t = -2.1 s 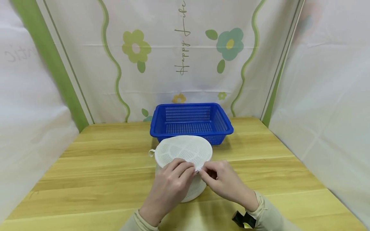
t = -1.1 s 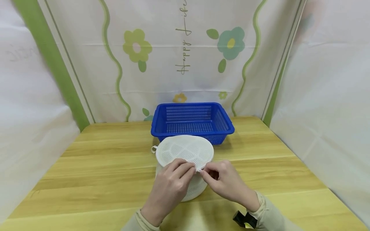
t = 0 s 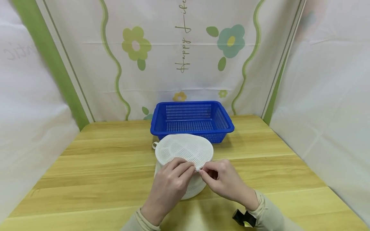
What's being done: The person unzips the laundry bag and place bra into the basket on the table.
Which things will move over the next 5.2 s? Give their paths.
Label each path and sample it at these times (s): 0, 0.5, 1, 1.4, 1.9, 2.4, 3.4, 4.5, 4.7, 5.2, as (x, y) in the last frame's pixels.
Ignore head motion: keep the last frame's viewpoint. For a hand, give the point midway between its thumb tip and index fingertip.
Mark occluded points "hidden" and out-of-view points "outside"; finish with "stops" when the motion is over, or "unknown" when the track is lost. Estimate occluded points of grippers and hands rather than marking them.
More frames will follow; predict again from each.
right hand: (202, 178) (206, 175) (203, 168) (204, 171) (205, 172) (204, 172) (206, 174) stops

